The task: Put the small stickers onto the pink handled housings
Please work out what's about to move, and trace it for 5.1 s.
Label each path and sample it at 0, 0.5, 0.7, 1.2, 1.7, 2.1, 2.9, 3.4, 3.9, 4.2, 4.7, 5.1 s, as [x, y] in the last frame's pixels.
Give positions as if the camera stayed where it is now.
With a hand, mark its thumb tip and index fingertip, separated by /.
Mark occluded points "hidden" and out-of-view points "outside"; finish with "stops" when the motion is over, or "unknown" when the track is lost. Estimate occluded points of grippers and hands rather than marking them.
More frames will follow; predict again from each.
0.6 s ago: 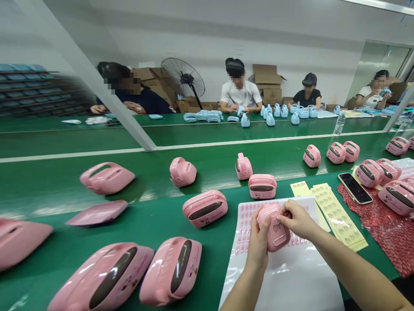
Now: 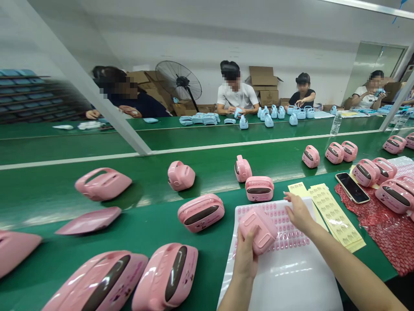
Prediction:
pink handled housing: [258, 230] [252, 233] [250, 233] [252, 235] [253, 236] [249, 237] [281, 248] [280, 249] [278, 248] [286, 260] [296, 155] [298, 154]
left hand: [257, 223]/[250, 215] [244, 226]/[242, 219] [234, 233]/[244, 219] [234, 237]/[246, 218] [237, 240]/[249, 223] [236, 238]/[245, 222] [280, 276]/[267, 224] [270, 276]/[265, 231] [270, 279]/[264, 234] [282, 307]/[272, 225] [287, 239]/[290, 230] [288, 243]/[291, 232]
right hand: [287, 203]/[282, 192] [273, 210]/[271, 200] [271, 217]/[277, 206] [268, 224]/[277, 212] [271, 226]/[270, 221] [279, 230]/[269, 214] [287, 228]/[275, 205] [288, 238]/[266, 215] [277, 244]/[269, 214] [286, 228]/[280, 205] [299, 153]/[303, 146] [278, 150]/[283, 143]

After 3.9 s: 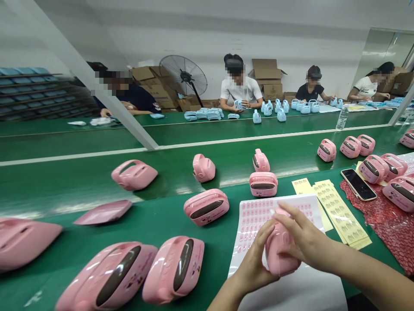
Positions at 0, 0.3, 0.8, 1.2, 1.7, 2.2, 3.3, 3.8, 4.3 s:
pink handled housing: [282, 245] [291, 257] [300, 150] [302, 150] stops
pink handled housing: [261, 162] [261, 162] [261, 162] [261, 162] [280, 157] [269, 229] [269, 227] [278, 230] [277, 230]
left hand: [274, 273]/[268, 229] [286, 302]/[275, 221] [291, 234]/[293, 225] [291, 238]/[295, 227] [285, 226]/[288, 214] [243, 236]/[266, 214] [258, 210]/[263, 206] [271, 211]/[268, 206] [271, 210]/[267, 206]
right hand: [281, 240]/[273, 211] [290, 225]/[284, 201] [303, 148]/[307, 141] [282, 145]/[287, 138] [293, 155]/[303, 142] [283, 206]/[287, 188] [303, 179]/[307, 185] [279, 222]/[285, 222] [281, 222]/[285, 222]

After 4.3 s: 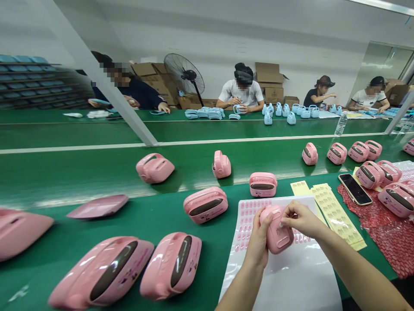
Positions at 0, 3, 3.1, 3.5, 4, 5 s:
pink handled housing: [277, 229] [290, 229] [290, 229] [289, 228] [293, 219] [289, 232]
left hand: [270, 210]/[267, 206] [284, 241]/[284, 241] [281, 239]/[283, 241] [274, 232]/[280, 238] [281, 227]/[281, 222] [275, 238]/[279, 234]
right hand: [280, 222]/[284, 222] [294, 203]/[292, 204] [294, 203]/[292, 204] [297, 201]/[295, 203] [299, 201]/[298, 200] [299, 202]/[298, 202]

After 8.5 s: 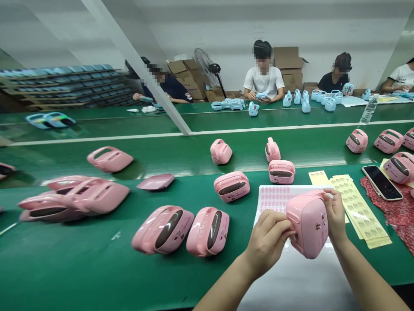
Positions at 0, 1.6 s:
right hand: [325, 193]/[323, 193] [316, 195]/[313, 198]

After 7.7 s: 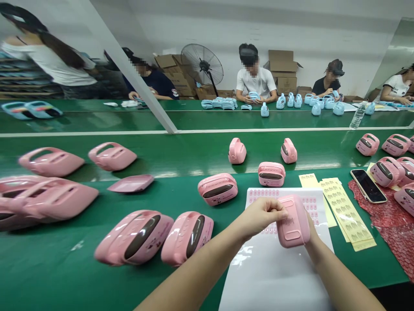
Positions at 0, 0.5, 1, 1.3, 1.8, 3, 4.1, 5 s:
pink handled housing: hidden hidden [292, 227] [289, 219] [260, 207] [250, 211] [275, 233] [292, 245]
left hand: [290, 216]/[284, 221] [291, 221]/[287, 213] [290, 216]/[288, 199] [279, 218]/[283, 195] [241, 207]/[255, 195] [233, 212]/[255, 194] [263, 258]/[266, 211] [279, 284]/[280, 214]

